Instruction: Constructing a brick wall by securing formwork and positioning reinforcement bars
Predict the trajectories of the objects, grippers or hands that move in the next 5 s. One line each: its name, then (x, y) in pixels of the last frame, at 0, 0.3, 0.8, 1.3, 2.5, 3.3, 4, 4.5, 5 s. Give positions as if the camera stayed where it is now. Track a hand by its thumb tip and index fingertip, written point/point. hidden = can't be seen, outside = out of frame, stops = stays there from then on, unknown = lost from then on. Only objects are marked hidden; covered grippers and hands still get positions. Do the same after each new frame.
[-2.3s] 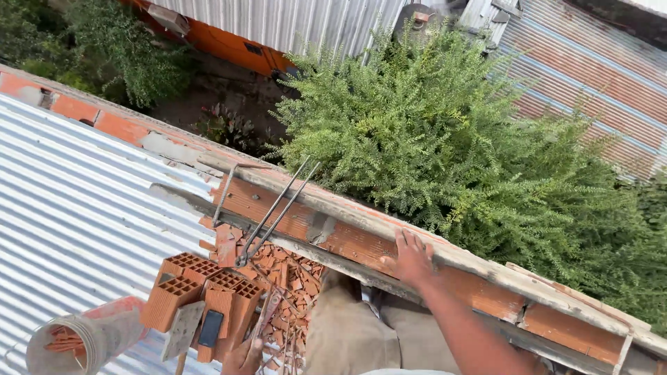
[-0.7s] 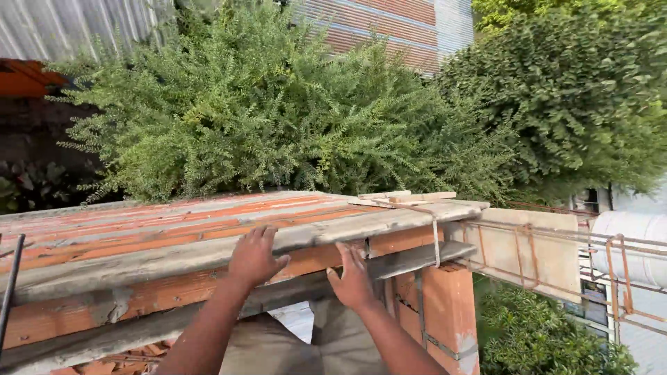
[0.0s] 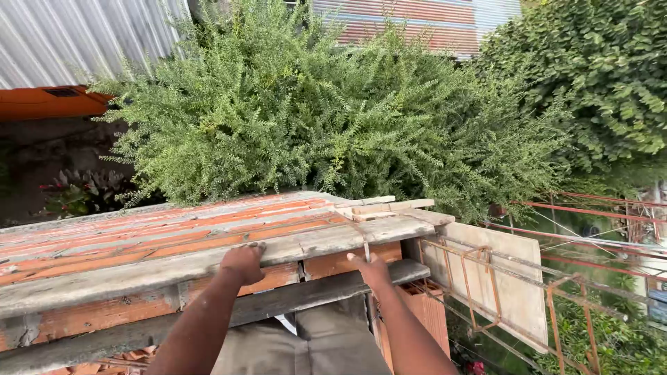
bent rebar clamp: (365, 246) (364, 245) (367, 247) (369, 248) (371, 252) (371, 247) (377, 252) (374, 255) (377, 258)
left hand: (267, 273)/(261, 255) (259, 261)/(256, 264) (257, 261)/(254, 266) (276, 269)/(269, 257) (314, 250)/(319, 242) (313, 248)/(314, 247) (314, 251)/(316, 250) (314, 251)/(316, 249) (318, 255)/(327, 238)
right hand: (357, 256)/(363, 265) (345, 261)/(363, 266) (356, 264)/(365, 266) (363, 265)/(364, 266) (364, 270)/(367, 273) (349, 285)/(372, 270) (368, 275)/(381, 282) (364, 279)/(378, 291) (368, 272)/(375, 295)

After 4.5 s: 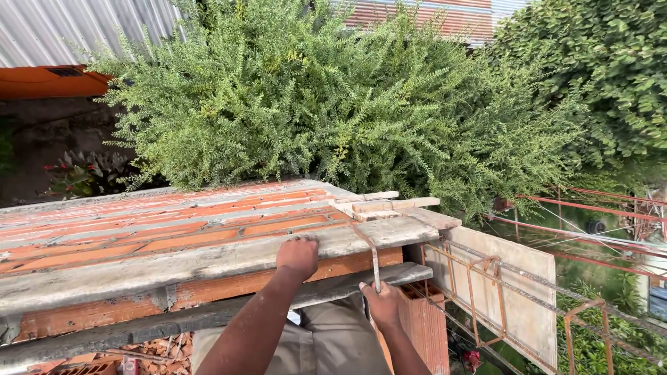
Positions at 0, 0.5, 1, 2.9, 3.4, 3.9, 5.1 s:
bent rebar clamp: (374, 258) (377, 263) (374, 260) hidden hidden outside outside
left hand: (310, 253)/(312, 250) (314, 257)/(325, 239) (297, 257)/(303, 241) (254, 274)/(253, 259) outside outside outside

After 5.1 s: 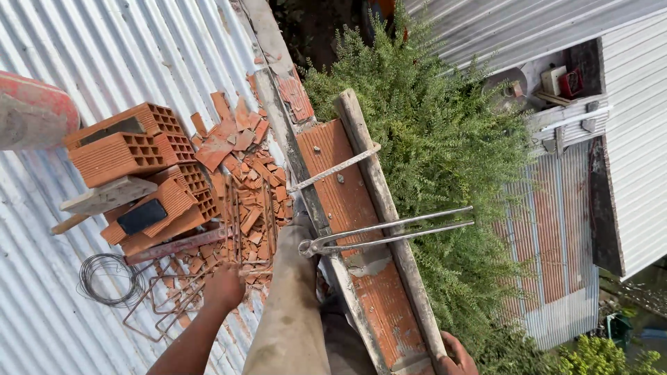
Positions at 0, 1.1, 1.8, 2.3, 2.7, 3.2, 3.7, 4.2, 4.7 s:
long pale wooden plank: (412, 276) (412, 276) (383, 300) (407, 324) (397, 329) (394, 325) (397, 321) (393, 321) (391, 321)
long-handled steel pincers: (375, 233) (356, 279) (361, 288) stops
bent rebar clamp: (339, 167) (348, 162) (346, 161) (362, 154) (359, 148) (360, 148) (363, 151) (362, 149) (352, 144)
left hand: (242, 276)/(241, 270) (361, 171)/(334, 175) (359, 171)/(337, 156) (367, 155)/(338, 187) (365, 157)/(337, 166) (376, 158)/(334, 160) (388, 182)/(336, 168) (385, 182)/(329, 147) (374, 160)/(323, 158)
right hand: (442, 355)/(438, 333) (364, 310)/(380, 290) (411, 327)/(436, 298) (426, 335)/(436, 311) outside/(442, 357) outside/(440, 356) outside/(449, 360) stops

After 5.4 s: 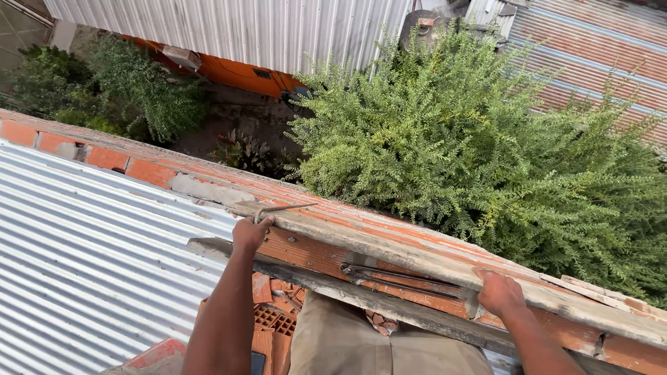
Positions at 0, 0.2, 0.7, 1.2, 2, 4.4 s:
long pale wooden plank: (464, 278) (461, 275) (461, 275) (457, 275) (461, 275) (446, 258)
bent rebar clamp: (260, 215) (259, 213) (256, 214) (252, 212) (257, 212) (270, 341)
left hand: (274, 216)/(259, 224) (273, 215)/(262, 231) (274, 220)/(258, 237) (275, 217)/(254, 235) (272, 218)/(254, 235) outside
right hand: (491, 295)/(474, 267) (491, 293)/(474, 266) (492, 294)/(474, 267) (490, 294)/(474, 268) (483, 289)/(474, 278) (483, 283)/(472, 261)

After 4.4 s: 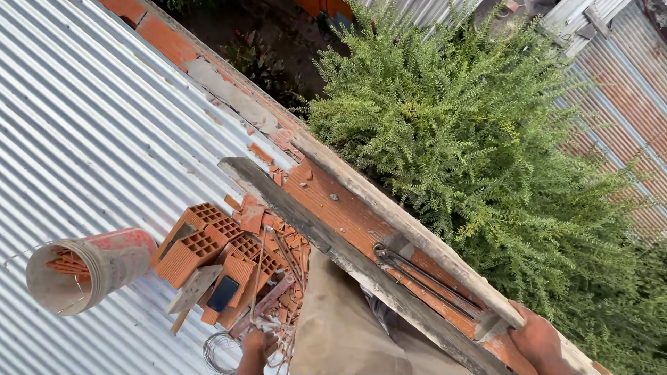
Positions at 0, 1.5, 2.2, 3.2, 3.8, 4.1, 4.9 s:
long pale wooden plank: (479, 286) (539, 304) outside outside (316, 257) (331, 249) (331, 226)
long dark stained wooden plank: (401, 297) (362, 335) (323, 357) (288, 370) (264, 240) (285, 234) (294, 232)
bent rebar clamp: (257, 286) (277, 273) stops
left hand: (272, 333)/(266, 332) outside/(404, 369) outside outside (301, 270)/(301, 274) (297, 250)/(297, 253) (315, 246)/(315, 231)
right hand: (512, 329)/(507, 302) (568, 334)/(550, 298) outside outside (366, 322)/(373, 299) (350, 281)/(354, 266) (351, 241)/(361, 231)

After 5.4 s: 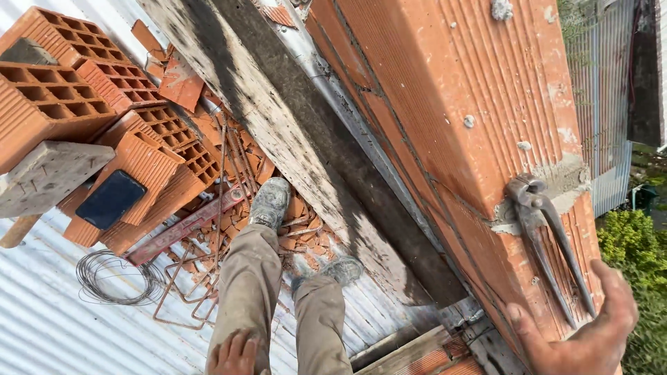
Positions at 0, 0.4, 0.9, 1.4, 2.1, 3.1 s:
left hand: (276, 364)/(259, 336) (270, 354)/(251, 310) (269, 349)/(255, 307) (272, 345)/(257, 304) (274, 344)/(258, 303) (269, 349)/(256, 309)
right hand: (503, 308)/(583, 271) (519, 290)/(619, 243) (527, 243)/(658, 173) (476, 163)/(595, 43) (521, 206)/outside (562, 370)/(634, 339)

